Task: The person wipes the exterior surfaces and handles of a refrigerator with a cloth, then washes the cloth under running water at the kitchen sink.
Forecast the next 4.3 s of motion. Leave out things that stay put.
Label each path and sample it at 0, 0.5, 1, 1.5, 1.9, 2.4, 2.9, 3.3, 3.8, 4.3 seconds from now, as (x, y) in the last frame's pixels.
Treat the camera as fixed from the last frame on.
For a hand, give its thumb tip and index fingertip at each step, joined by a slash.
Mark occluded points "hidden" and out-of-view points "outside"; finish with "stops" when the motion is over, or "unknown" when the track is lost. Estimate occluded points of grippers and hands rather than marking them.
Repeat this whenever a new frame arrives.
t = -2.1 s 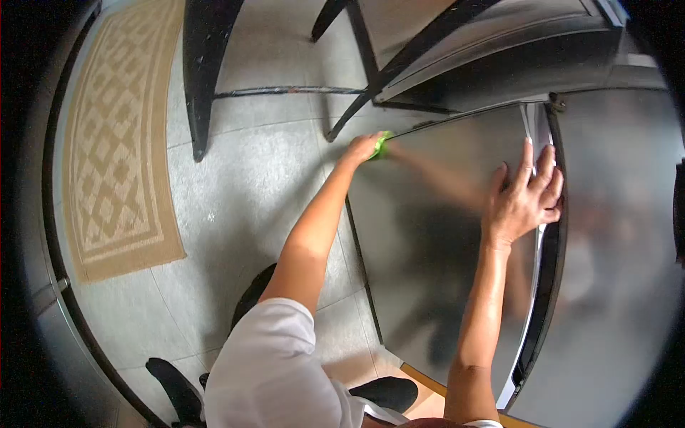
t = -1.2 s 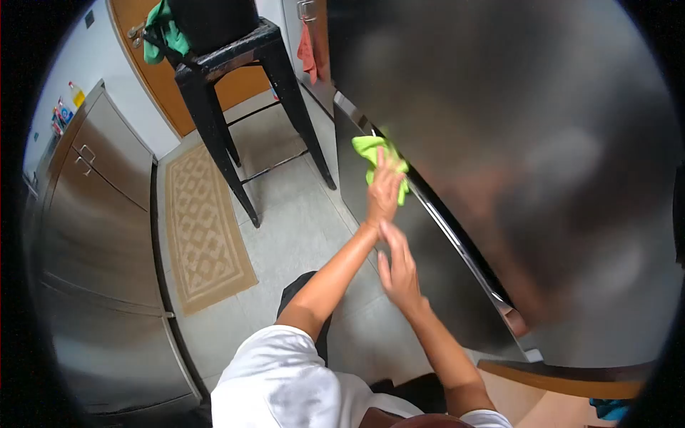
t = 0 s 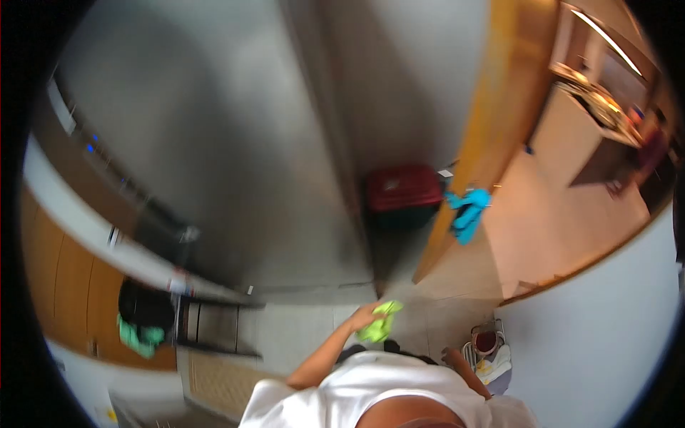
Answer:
green cleaning cloth: (379, 321) (378, 323) (403, 328) (482, 295) (550, 260) (549, 207) (567, 214) (567, 213) (531, 191) (549, 201)
left hand: (386, 317)/(387, 309) (385, 319)/(388, 315) (420, 323)/(415, 320) (496, 285)/(489, 287) (561, 249)/(556, 248) (558, 203)/(554, 204) (576, 215)/(572, 217) (577, 216)/(572, 217) (540, 194)/(538, 193) (558, 204)/(555, 202)
right hand: (440, 358)/(440, 350) (433, 378)/(435, 372) (400, 408)/(403, 407) (505, 357)/(510, 353) (654, 229)/(663, 215) unknown

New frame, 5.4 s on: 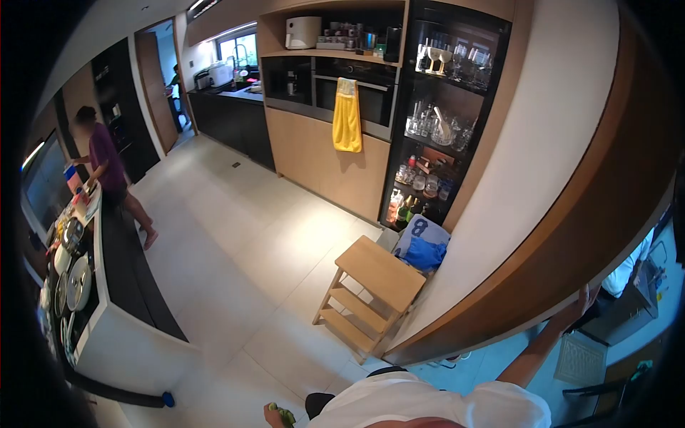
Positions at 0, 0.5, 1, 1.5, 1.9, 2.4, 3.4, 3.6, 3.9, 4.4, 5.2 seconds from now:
green cleaning cloth: (283, 415) (248, 362) (223, 307) (212, 355) (210, 329) (202, 231) (194, 218) (184, 195) (188, 175) (194, 179) (186, 150)
left hand: (275, 404)/(272, 402) (226, 382)/(227, 384) (195, 280)/(191, 279) (186, 321)/(183, 323) (178, 284)/(180, 287) (189, 197)/(189, 195) (183, 176)/(181, 184) (178, 158)/(177, 164) (183, 142)/(181, 147) (186, 147)/(184, 152) (183, 125)/(182, 127)
right hand: (585, 286)/(592, 273) (364, 256)/(396, 221) (281, 313)/(283, 307) (267, 259)/(270, 258) (214, 218)/(214, 217) (261, 191)/(263, 191) (225, 143)/(225, 144) (228, 143)/(229, 144) (228, 136)/(229, 139) (213, 110)/(214, 110) (204, 104)/(205, 104)

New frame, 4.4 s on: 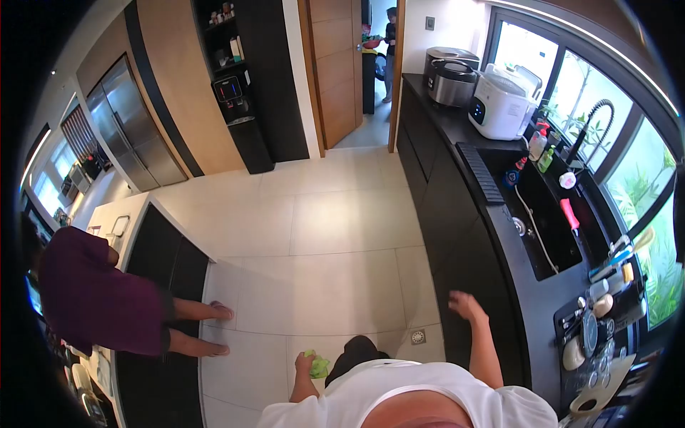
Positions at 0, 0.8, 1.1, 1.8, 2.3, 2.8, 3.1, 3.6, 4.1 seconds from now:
green cleaning cloth: (317, 365) (338, 248) (397, 205) (511, 211) (509, 226) stops
black faucet lever: hidden hidden (564, 154) (581, 181) (580, 188) hidden hidden hidden hidden
left hand: (317, 355)/(308, 354) (349, 216)/(344, 215) (416, 173)/(413, 172) (533, 165)/(534, 163) (549, 182)/(550, 186) (556, 194)/(556, 199) (558, 194)/(551, 198) (563, 188)/(559, 195) (561, 194)/(557, 202)
right hand: (450, 308)/(452, 298) (435, 244)/(439, 233) (485, 205)/(489, 193) (585, 183)/(590, 183) (586, 193)/(587, 192) (546, 210)/(546, 212) (539, 207)/(534, 208) (525, 211)/(530, 214) (525, 231)/(527, 224)

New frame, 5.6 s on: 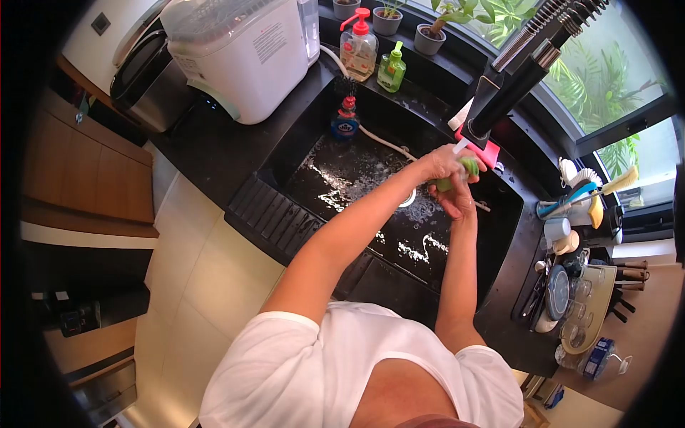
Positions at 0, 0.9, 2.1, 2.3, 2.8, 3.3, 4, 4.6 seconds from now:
green cleaning cloth: (458, 173) (436, 168) (442, 173) (433, 161) (416, 153) (410, 179) (438, 181) (428, 197)
left hand: (464, 176)/(479, 171) (438, 155)/(436, 151) (449, 169)/(444, 154) (446, 152)/(442, 143) (423, 141)/(418, 127) (425, 182)/(418, 156) (458, 149)/(460, 141) (448, 159)/(449, 169)
right hand: (456, 173)/(448, 160) (438, 175)/(441, 163) (460, 151)/(462, 139) (450, 149)/(457, 134) (408, 166)/(409, 150) (423, 162)/(422, 149) (452, 163)/(451, 154) (459, 150)/(456, 168)

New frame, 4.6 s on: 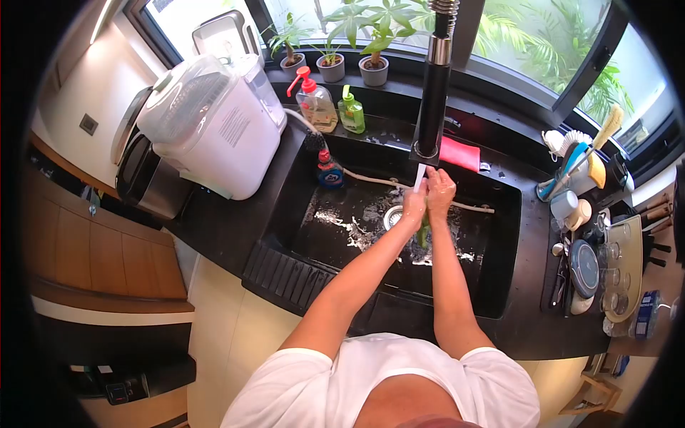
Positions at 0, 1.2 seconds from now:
left hand: (424, 178)/(431, 187) (409, 180)/(414, 186)
right hand: (429, 167)/(433, 184) (411, 176)/(410, 180)

